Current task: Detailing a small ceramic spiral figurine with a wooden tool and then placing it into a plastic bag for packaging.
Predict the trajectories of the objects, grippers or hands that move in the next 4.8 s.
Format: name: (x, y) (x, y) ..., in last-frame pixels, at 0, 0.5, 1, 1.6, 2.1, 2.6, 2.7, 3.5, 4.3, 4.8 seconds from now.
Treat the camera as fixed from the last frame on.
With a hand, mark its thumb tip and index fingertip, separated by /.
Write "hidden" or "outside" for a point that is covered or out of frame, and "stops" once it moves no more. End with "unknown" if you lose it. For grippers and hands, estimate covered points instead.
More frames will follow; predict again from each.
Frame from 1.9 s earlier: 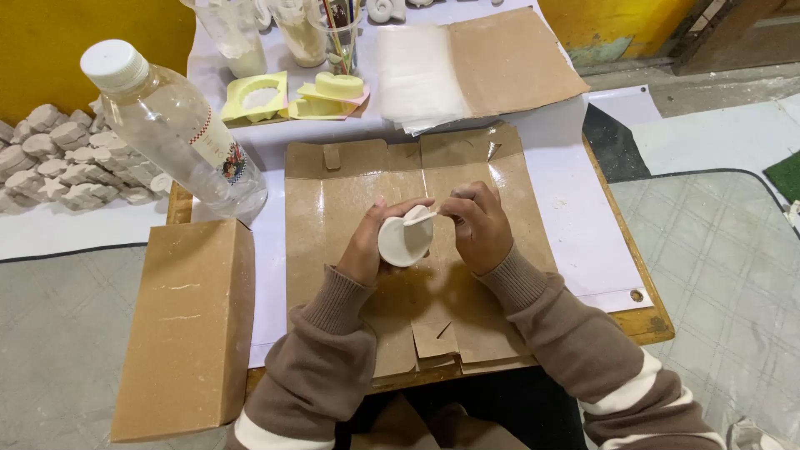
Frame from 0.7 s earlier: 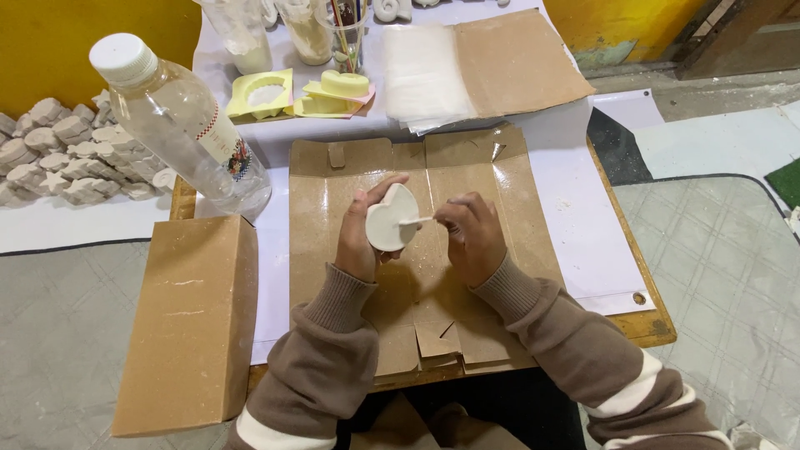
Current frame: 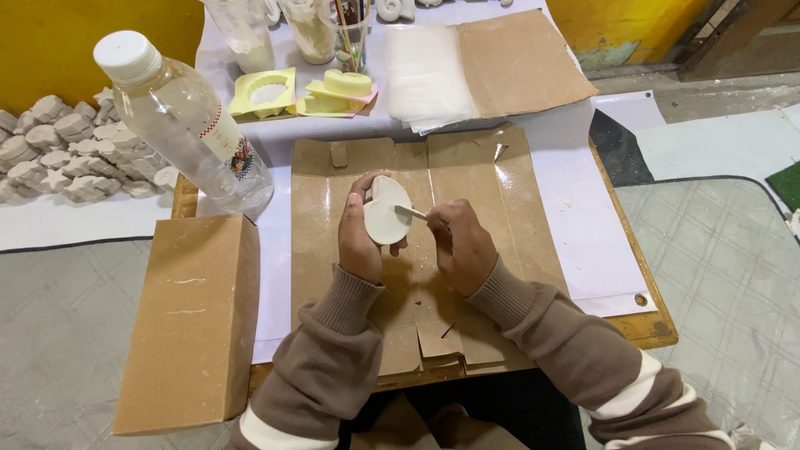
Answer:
white ceramic spiral figurine: (386, 211) (399, 216) (395, 214) (395, 215) (397, 217) (400, 220) (398, 218) (371, 202) (420, 217) (419, 214)
flat wooden stick tool: (416, 214) (418, 199) (405, 221) (402, 237) (405, 229) (406, 223) (400, 238) (436, 194) (424, 208) (425, 206)
left hand: (351, 200)/(384, 175) (364, 203)/(391, 177) (361, 203)/(384, 178) (360, 204)/(385, 178) (364, 205)/(390, 180) (368, 203)/(398, 179) (369, 204)/(399, 179) (343, 185)/(369, 174) (439, 254)/(422, 179) (441, 252)/(420, 178)
right hand: (436, 222)/(430, 220) (438, 218)/(431, 203) (424, 234)/(411, 222) (419, 244)/(408, 235) (428, 234)/(417, 230) (428, 228)/(418, 223) (428, 239)/(416, 234) (454, 207)/(449, 199) (442, 209)/(436, 206) (444, 209)/(437, 205)

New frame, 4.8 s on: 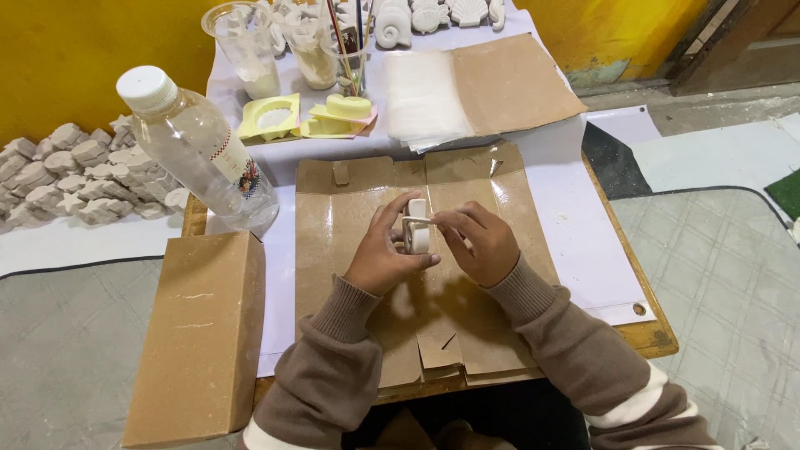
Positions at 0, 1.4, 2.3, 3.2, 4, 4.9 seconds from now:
white ceramic spiral figurine: (418, 228) (418, 230) (418, 234) (392, 224) (406, 226) (412, 226)
flat wooden stick tool: (422, 220) (423, 223) (420, 226) (442, 201) (429, 207) (429, 211)
left hand: (439, 264)/(417, 193) (437, 260)/(428, 205) (442, 268)/(426, 210) (363, 202)/(410, 208) (401, 231)/(413, 202) (407, 235)/(416, 205)
right hand: (441, 222)/(434, 218) (441, 225)/(431, 221) (442, 226)/(431, 225) (452, 208)/(448, 199) (445, 221)/(436, 204) (446, 225)/(435, 209)

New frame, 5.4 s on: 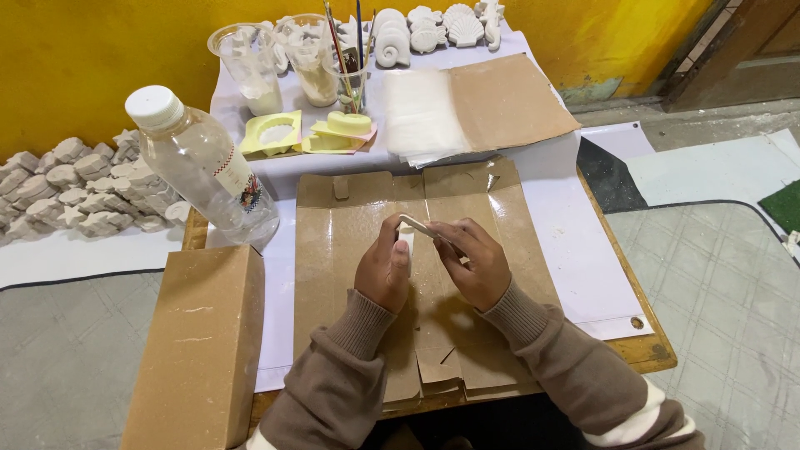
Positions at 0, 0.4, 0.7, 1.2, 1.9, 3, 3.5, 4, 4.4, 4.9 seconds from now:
left hand: (400, 247)/(410, 217) (401, 242)/(409, 215) (399, 241)/(411, 216) (402, 243)/(412, 213) (402, 238)/(412, 218) (407, 230)/(410, 222) (409, 237)/(408, 211) stops

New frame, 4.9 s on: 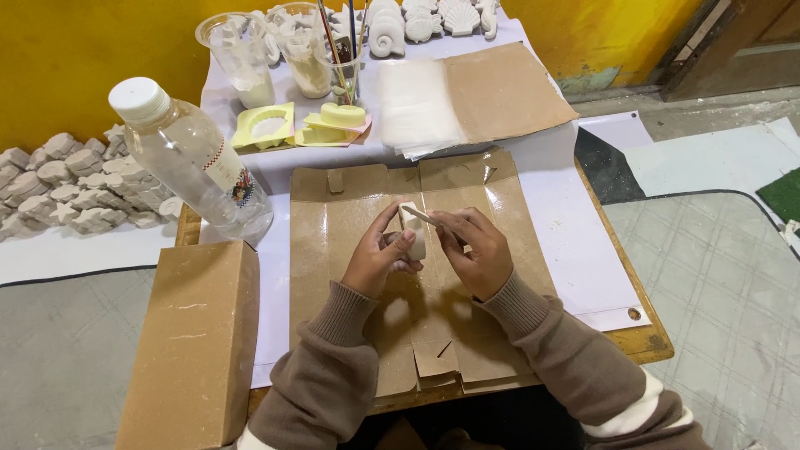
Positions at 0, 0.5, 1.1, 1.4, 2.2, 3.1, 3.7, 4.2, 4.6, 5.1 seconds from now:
white ceramic spiral figurine: (412, 231) (407, 227) (405, 226) (395, 219) (432, 239) (426, 231) (416, 221) (409, 239) (417, 232) (413, 231)
flat wooden stick tool: (421, 215) (417, 221) (412, 222) (407, 233) (454, 242) (458, 234) (476, 234) (428, 212) stops
left hand: (409, 232)/(400, 201) (402, 223)/(396, 204) (393, 216)/(401, 206) (376, 209)/(397, 210) (423, 237)/(438, 217) (435, 254)/(417, 203) (426, 245)/(401, 200) (377, 216)/(408, 230) (421, 231)/(411, 206) (419, 231)/(406, 204)
right hand: (443, 227)/(431, 214) (440, 230)/(428, 219) (436, 233)/(423, 223) (433, 240)/(420, 228) (419, 260)/(426, 211) (469, 246)/(432, 210) (489, 236)/(436, 227) (445, 230)/(437, 207) (442, 230)/(431, 209) (445, 235)/(436, 214)

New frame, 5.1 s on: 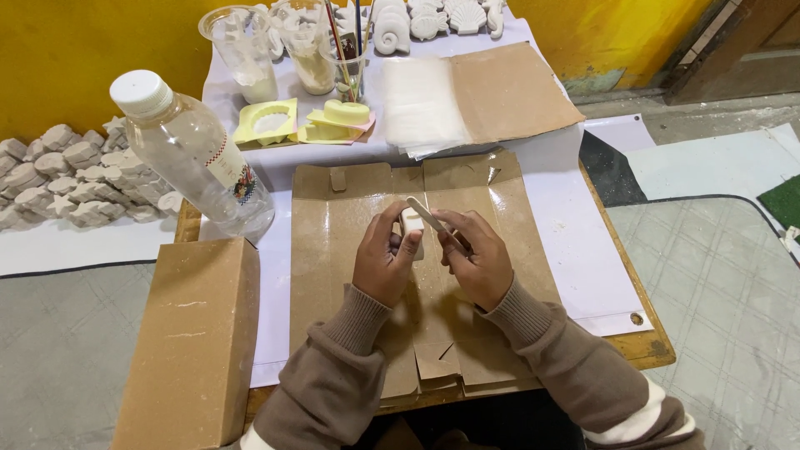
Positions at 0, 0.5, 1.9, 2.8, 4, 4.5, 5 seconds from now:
left hand: (418, 232)/(406, 204) (409, 225)/(401, 200) (423, 234)/(407, 204) (416, 228)/(406, 205) (424, 248)/(401, 199) (419, 242)/(397, 195) (424, 242)/(398, 188)

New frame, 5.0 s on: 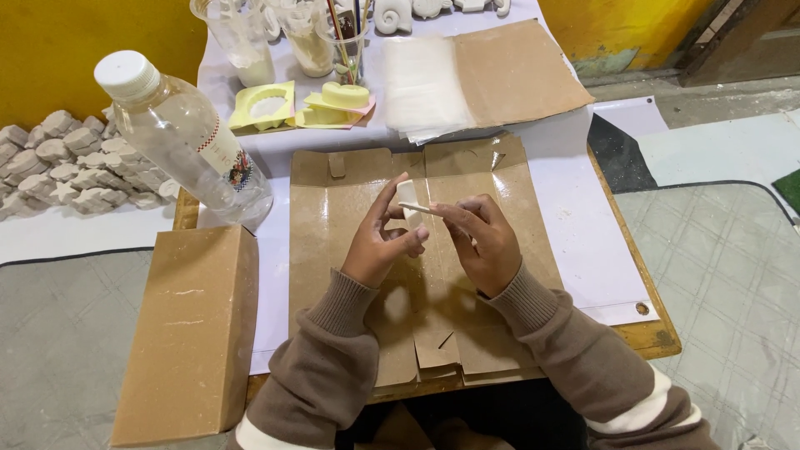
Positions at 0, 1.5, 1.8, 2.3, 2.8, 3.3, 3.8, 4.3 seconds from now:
left hand: (427, 232)/(400, 175) (429, 234)/(400, 177) (427, 231)/(404, 182) (438, 246)/(422, 187) (432, 243)/(418, 197) (427, 235)/(410, 185) (427, 234)/(410, 185) (420, 221)/(402, 185)

